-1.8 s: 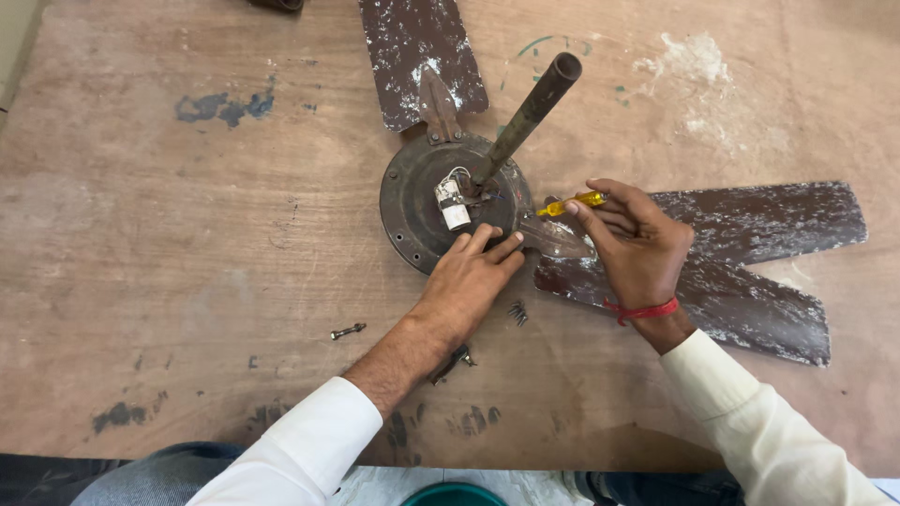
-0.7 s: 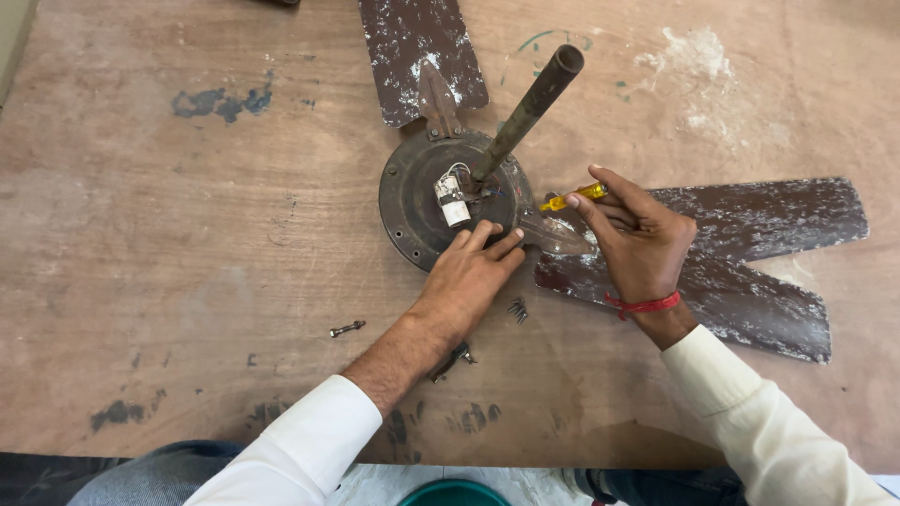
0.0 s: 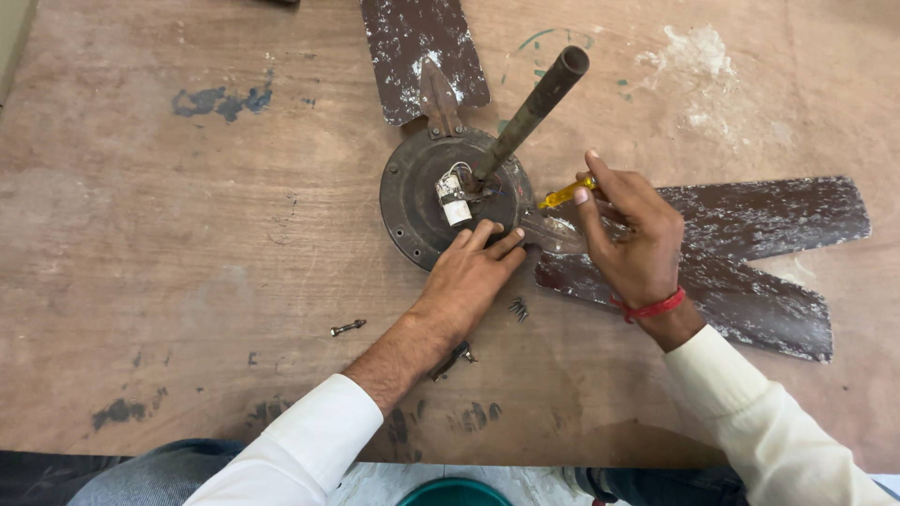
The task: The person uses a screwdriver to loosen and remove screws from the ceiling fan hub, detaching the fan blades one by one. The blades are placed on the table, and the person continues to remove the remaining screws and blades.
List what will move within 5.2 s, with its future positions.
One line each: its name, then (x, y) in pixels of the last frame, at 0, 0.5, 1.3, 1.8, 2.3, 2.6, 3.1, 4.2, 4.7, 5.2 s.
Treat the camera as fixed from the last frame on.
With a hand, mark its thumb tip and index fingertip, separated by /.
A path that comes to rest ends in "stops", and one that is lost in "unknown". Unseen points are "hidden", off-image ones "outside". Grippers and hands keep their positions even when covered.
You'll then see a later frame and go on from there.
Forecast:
right hand: (580, 191)/(587, 153) (577, 199)/(586, 172) (577, 199)/(588, 182) stops

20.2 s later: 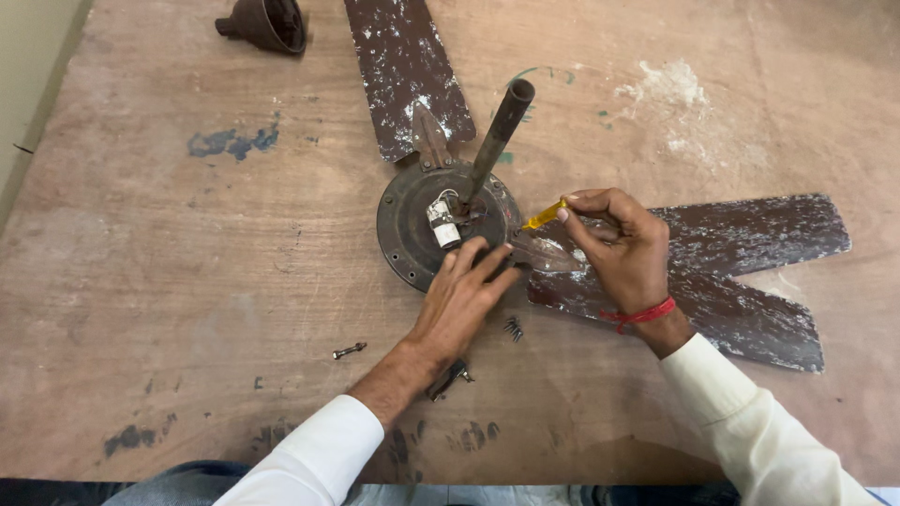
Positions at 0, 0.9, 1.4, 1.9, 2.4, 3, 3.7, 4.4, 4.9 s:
left hand: (484, 293)/(513, 267) (495, 290)/(446, 183) (493, 287)/(447, 185) (492, 286)/(448, 187) (494, 287)/(448, 187) (494, 286)/(449, 186) (497, 288)/(445, 183) (496, 290)/(436, 190) (498, 302)/(436, 187)

